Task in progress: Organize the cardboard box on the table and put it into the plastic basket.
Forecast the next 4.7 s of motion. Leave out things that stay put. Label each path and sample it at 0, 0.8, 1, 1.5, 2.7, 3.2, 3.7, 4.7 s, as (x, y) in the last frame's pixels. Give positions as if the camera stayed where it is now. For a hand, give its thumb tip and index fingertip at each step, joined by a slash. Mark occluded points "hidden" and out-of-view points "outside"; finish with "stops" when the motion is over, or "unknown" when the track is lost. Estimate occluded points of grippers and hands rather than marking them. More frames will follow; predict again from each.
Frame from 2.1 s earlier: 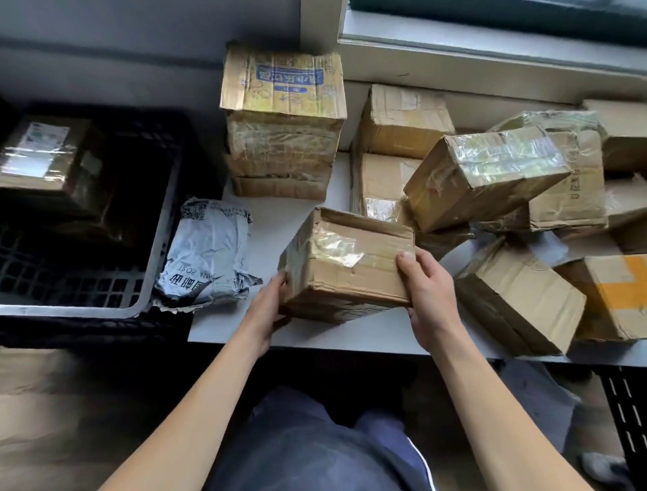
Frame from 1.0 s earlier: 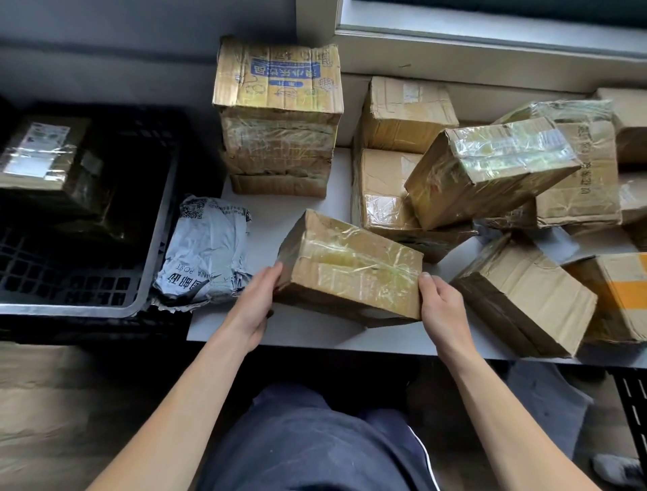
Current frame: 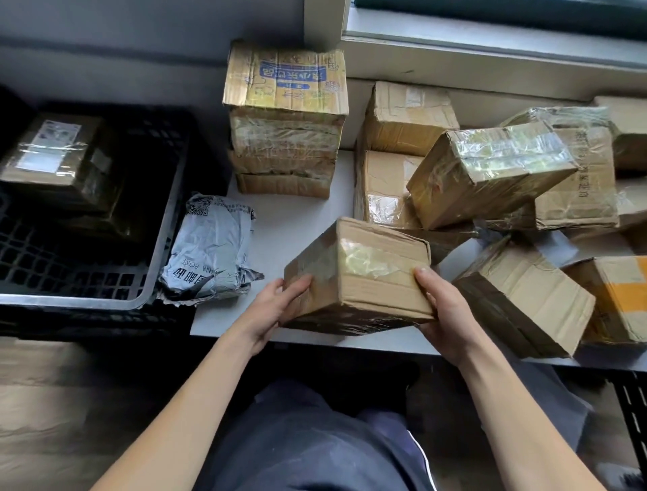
small cardboard box with red-and-white label: (358, 277) (338, 296) (332, 284) (329, 298) (319, 297) stops
left hand: (315, 272)/(302, 284) (258, 257)/(280, 265) (271, 265)/(273, 276) (279, 295)/(272, 280) (292, 259)/(292, 249) (287, 265)/(292, 258) stops
right hand: (415, 269)/(395, 267) (416, 268)/(388, 276) (395, 282)/(394, 276) (386, 310)/(386, 294) (359, 273)/(363, 277) (344, 276)/(355, 269) stops

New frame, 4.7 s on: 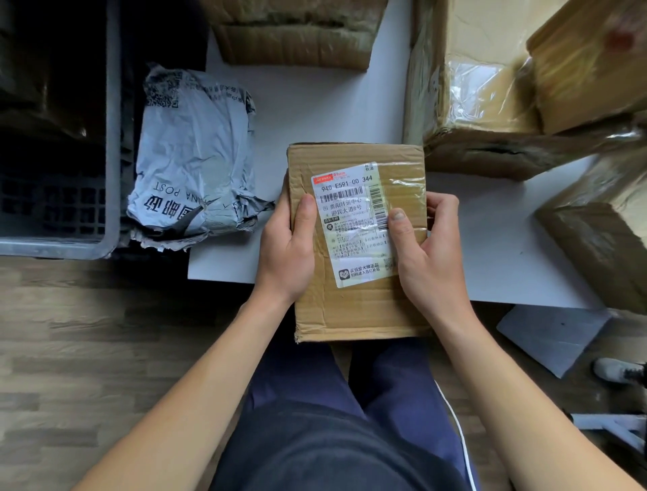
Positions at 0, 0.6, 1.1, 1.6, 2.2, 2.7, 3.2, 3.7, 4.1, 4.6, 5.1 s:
small cardboard box with red-and-white label: (359, 241) (349, 239) (338, 198) (9, 41) (89, 120) (124, 113) (143, 118) (138, 83) (100, 70) (99, 81) (99, 81)
left hand: (305, 197)/(313, 179) (303, 209)/(317, 207) (288, 201)/(278, 178) outside outside/(6, 99) (34, 124)/(42, 131) (80, 145)/(102, 161) (55, 110)/(82, 139) (25, 107)/(36, 115) outside/(14, 1) outside
right hand: (395, 209)/(411, 200) (429, 219)/(429, 209) (403, 213)/(399, 161) outside (40, 98)/(88, 77) (76, 141)/(94, 118) (88, 174)/(110, 182) (88, 161)/(116, 148) (17, 114)/(44, 106) (67, 29)/(59, 20) outside

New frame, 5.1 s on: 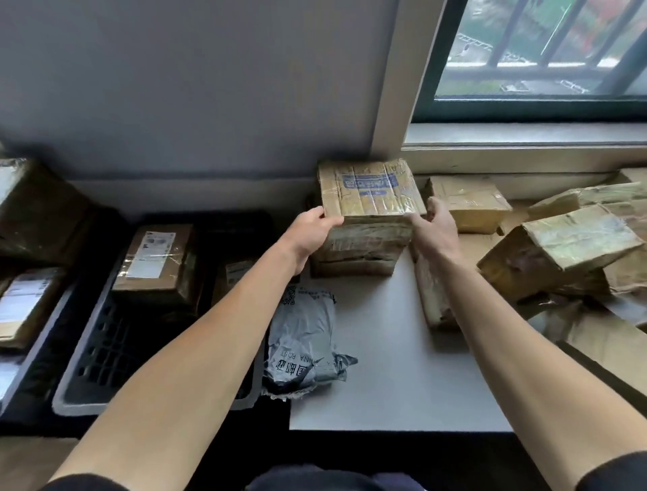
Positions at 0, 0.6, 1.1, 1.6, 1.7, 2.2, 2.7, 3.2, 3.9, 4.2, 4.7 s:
cardboard box with blue print: (368, 202) (390, 314) (408, 373) (398, 367) (397, 365) (407, 370) (405, 366) (397, 358) (393, 356) (394, 357) (401, 346)
left hand: (341, 218)/(332, 209) (365, 288)/(340, 280) (386, 333)/(361, 332) (381, 319)/(366, 329) (382, 318)/(365, 327) (374, 322)/(362, 324) (360, 378)/(361, 368) (363, 374)/(363, 367) (444, 374)/(424, 346) (451, 378)/(376, 329) (389, 406)/(389, 371)
right hand: (407, 216)/(425, 202) (460, 287)/(461, 265) (458, 337)/(456, 322) (456, 327)/(454, 311) (456, 326)/(453, 311) (465, 324)/(464, 326) (483, 364)/(486, 350) (463, 367)/(455, 354) (447, 386)/(429, 376) (445, 381)/(427, 371) (442, 339)/(427, 330)

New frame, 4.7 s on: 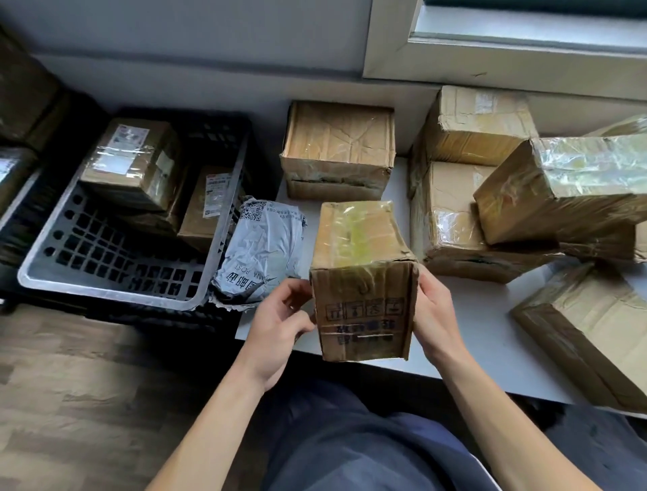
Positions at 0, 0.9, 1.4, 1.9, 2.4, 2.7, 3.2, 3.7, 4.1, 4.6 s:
cardboard box with blue print: (362, 280) (364, 267) (369, 282) (371, 288) (368, 276) (354, 300) (362, 307) (361, 305) stops
left hand: (311, 330)/(321, 297) (312, 256)/(325, 241) (325, 277)/(334, 276) (325, 288)/(333, 291) (337, 289)/(319, 286) (321, 308)/(307, 297) (332, 281)/(320, 269) (322, 268)/(330, 262) (319, 272)/(328, 275) (319, 272)/(328, 273)
right hand: (395, 275)/(381, 264) (402, 260)/(400, 241) (394, 288)/(388, 273) (408, 290)/(401, 298) (421, 275)/(399, 280) (400, 306)/(385, 305) (407, 280)/(395, 276) (402, 283)/(390, 267) (403, 285)/(389, 274) (403, 285)/(388, 274)

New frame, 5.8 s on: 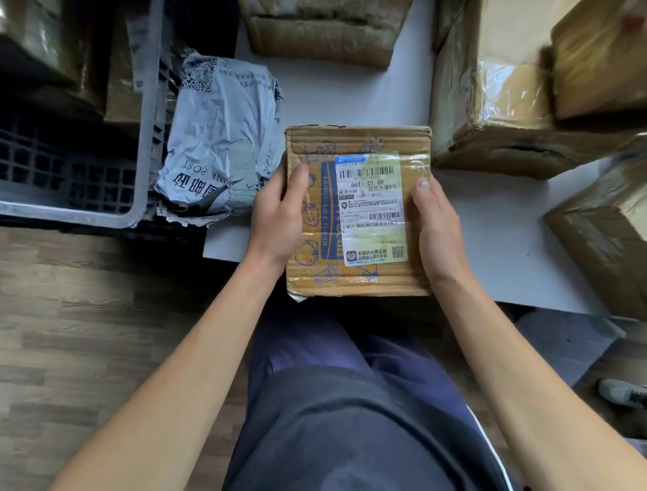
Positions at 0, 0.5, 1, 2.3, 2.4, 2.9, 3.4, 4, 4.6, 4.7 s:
cardboard box with blue print: (358, 212) (330, 180) (52, 80) outside outside outside outside stops
plain taped cardboard box: (323, 30) (323, 30) (323, 30) (323, 30) (323, 30) (323, 30) (323, 30) outside outside outside
left hand: (304, 167)/(312, 159) (184, 62)/(228, 31) outside outside outside (3, 25)/(11, 28) (35, 18)/(53, 34) outside outside outside
right hand: (416, 179)/(400, 164) (489, 80)/(405, 72) outside (92, 79)/(112, 61) (95, 91)/(103, 85) (66, 57)/(119, 48) (146, 66)/(135, 54) outside (377, 37)/(400, 17) (381, 30)/(404, 5)

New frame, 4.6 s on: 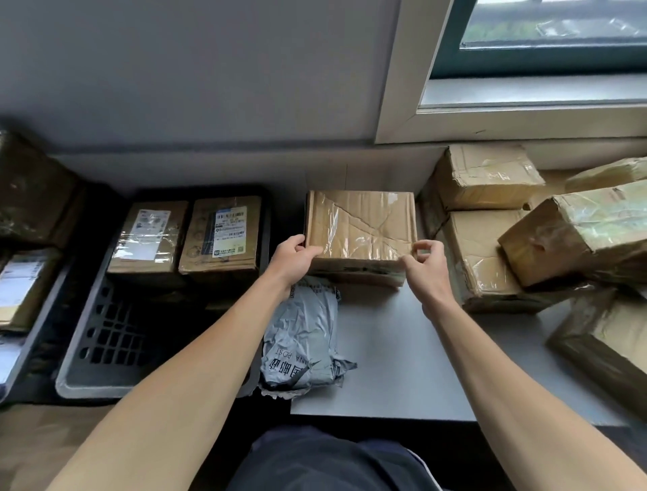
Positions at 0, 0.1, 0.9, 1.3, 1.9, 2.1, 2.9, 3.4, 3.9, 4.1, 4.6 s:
plain taped cardboard box: (361, 234) (363, 240) (400, 299) (432, 349) (425, 353) (417, 350) (403, 333) (407, 369) (398, 377) (402, 373) (392, 358)
gray plastic mailer bag: (302, 338) (302, 338) (302, 338) (304, 342) (352, 248) (385, 234) (385, 242) stops
left hand: (321, 246)/(302, 235) (323, 244)/(306, 233) (332, 294)/(329, 308) (348, 349)/(352, 356) (370, 262)/(369, 255) (410, 237)/(399, 241) (371, 338)/(363, 334) (395, 354)/(381, 356) (329, 353)/(361, 366) (349, 358)/(376, 374) (341, 344)/(355, 348)
right hand: (403, 257)/(413, 245) (406, 256)/(416, 243) (457, 345)/(462, 348) (511, 408)/(515, 415) (496, 379)/(494, 372) (485, 370)/(483, 364) (473, 362)/(474, 354) (497, 355)/(497, 328) (465, 357)/(470, 340) (473, 355)/(469, 348) (465, 345)/(451, 339)

